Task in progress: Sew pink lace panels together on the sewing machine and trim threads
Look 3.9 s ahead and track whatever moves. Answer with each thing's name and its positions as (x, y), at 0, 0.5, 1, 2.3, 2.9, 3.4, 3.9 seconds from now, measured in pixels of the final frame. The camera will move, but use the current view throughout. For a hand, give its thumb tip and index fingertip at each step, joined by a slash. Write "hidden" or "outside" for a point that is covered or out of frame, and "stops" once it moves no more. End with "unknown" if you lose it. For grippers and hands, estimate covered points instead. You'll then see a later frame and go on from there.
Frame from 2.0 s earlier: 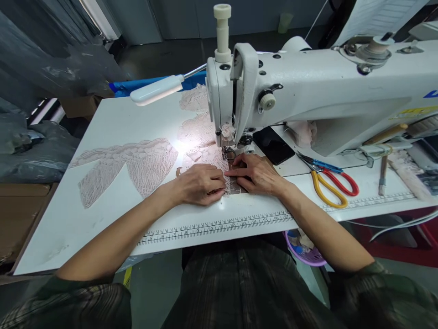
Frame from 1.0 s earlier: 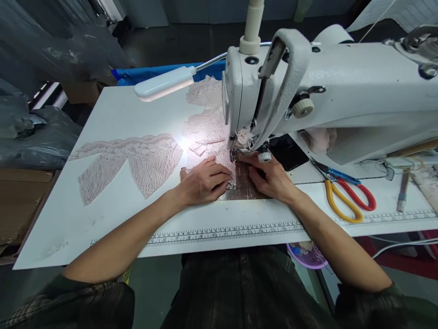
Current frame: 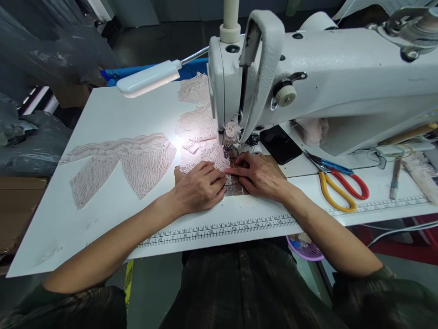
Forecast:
pink lace panel: (212, 158) (210, 151) (207, 148) (206, 141) (204, 139) (209, 139) (209, 141)
left hand: (227, 187)/(226, 184) (224, 184)/(226, 178) (224, 182)/(226, 171) (226, 179)/(223, 158) (225, 177)/(223, 155) (211, 124)/(211, 126) (207, 124)/(209, 124)
right hand: (239, 176)/(225, 173) (238, 174)/(225, 166) (236, 172)/(225, 164) (242, 151)/(238, 162) (240, 164)/(237, 156) (238, 166)/(235, 157) (238, 167)/(234, 158)

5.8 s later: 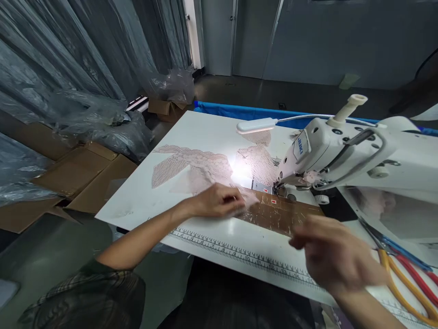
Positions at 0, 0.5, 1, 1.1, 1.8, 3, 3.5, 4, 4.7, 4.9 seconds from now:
pink lace panel: (212, 181) (230, 204) (268, 246) (285, 260) (274, 220) (245, 210) (243, 208) (246, 208) (250, 208) (252, 207)
left hand: (242, 204)/(240, 206) (222, 173)/(225, 165) (259, 231)/(273, 236) (267, 242)/(278, 245) (256, 201)/(259, 196) (254, 202)/(247, 180) (252, 202)/(247, 178) (245, 236)/(242, 236) (248, 228)/(248, 230) (258, 236)/(257, 236)

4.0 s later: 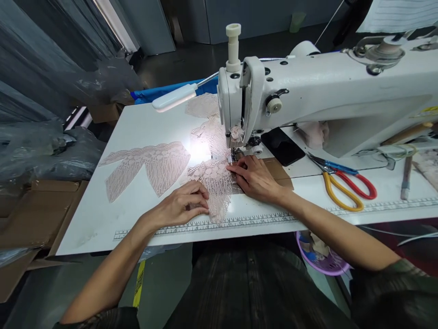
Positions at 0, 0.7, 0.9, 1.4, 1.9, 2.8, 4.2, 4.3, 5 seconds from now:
left hand: (208, 211)/(208, 212) (207, 203)/(209, 205) (219, 207)/(218, 207) (221, 222)/(224, 215) (224, 227)/(230, 208) (224, 221)/(226, 223) (220, 213)/(220, 215) (219, 212)/(219, 214) (218, 210)/(219, 210)
right hand: (236, 176)/(227, 169) (240, 174)/(233, 175) (241, 170)/(235, 171) (240, 179)/(229, 174) (242, 186)/(231, 177) (244, 177)/(229, 171) (246, 181)/(230, 174) (245, 184)/(230, 179) (245, 188)/(230, 185)

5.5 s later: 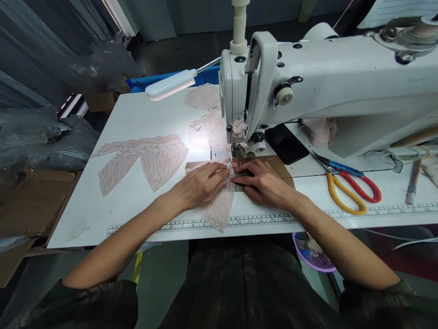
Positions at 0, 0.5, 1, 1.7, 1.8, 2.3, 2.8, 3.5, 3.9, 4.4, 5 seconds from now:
pink lace panel: (216, 189) (218, 189) (217, 179) (217, 180) (217, 181) (218, 179) (218, 172) (220, 165) (216, 163) (218, 159) (218, 158)
left hand: (225, 184)/(229, 174) (230, 177)/(230, 163) (229, 170)/(231, 157) (229, 169)/(233, 157) (228, 169)/(232, 156) (230, 172)/(230, 170) (229, 175)/(231, 165) (230, 164)/(231, 155) (223, 141)/(217, 131) (225, 183)/(222, 184) (224, 177)/(219, 183)
right hand: (244, 186)/(229, 183) (243, 183)/(230, 179) (242, 176)/(231, 171) (243, 177)/(229, 169) (242, 176)/(229, 170) (242, 177)/(231, 170) (242, 172)/(232, 163) (243, 170)/(231, 163) (243, 174)/(232, 165) (249, 169)/(239, 168) (235, 184)/(234, 188)

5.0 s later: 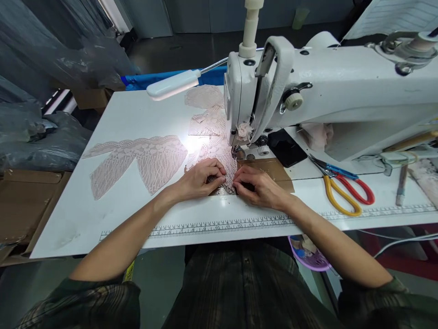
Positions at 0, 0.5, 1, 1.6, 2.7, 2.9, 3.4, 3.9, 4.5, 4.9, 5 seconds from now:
pink lace panel: (219, 161) (219, 159) (218, 158) (217, 159) (214, 155) (214, 154) (213, 152) (213, 149) (212, 146) stops
left hand: (225, 180)/(221, 186) (226, 180)/(223, 185) (227, 184)/(230, 186) (230, 189)/(233, 188) (226, 193)/(231, 183) (227, 193)/(232, 181) (228, 186)/(233, 173) (230, 182)/(233, 167) (231, 179)/(231, 162) (232, 179)/(229, 159) (231, 178)/(229, 159)
right hand: (236, 187)/(236, 191) (238, 186)/(236, 188) (253, 165)/(248, 164) (244, 176)/(234, 168) (243, 176)/(232, 169) (242, 175)/(232, 166) (242, 173)/(232, 165) (242, 172)/(233, 163) (243, 171)/(232, 163) (248, 162)/(242, 163) (250, 155)/(246, 162)

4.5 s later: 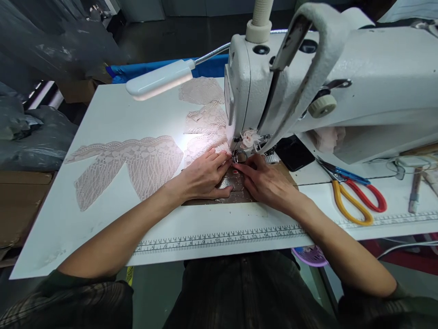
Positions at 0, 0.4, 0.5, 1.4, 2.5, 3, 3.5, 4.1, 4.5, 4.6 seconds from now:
pink lace panel: (211, 148) (209, 145) (210, 145) (209, 142) (215, 136) (212, 139) stops
pink lace panel: (129, 159) (129, 159) (129, 159) (129, 159) (129, 159) (133, 163) (132, 162) (64, 149) outside outside
left hand: (232, 186)/(232, 166) (233, 185)/(230, 163) (232, 185)/(230, 162) (229, 170)/(233, 158) (217, 154)/(216, 143) (160, 159)/(157, 169) (157, 156)/(158, 162) outside/(17, 137) outside outside
right hand: (245, 176)/(233, 168) (251, 167)/(244, 167) (253, 161)/(248, 166) (246, 171)/(243, 157) (247, 173)/(240, 160) (247, 176)/(239, 163) (180, 191)/(166, 172) (169, 191)/(165, 176) (171, 193)/(160, 184) (172, 194)/(159, 185)

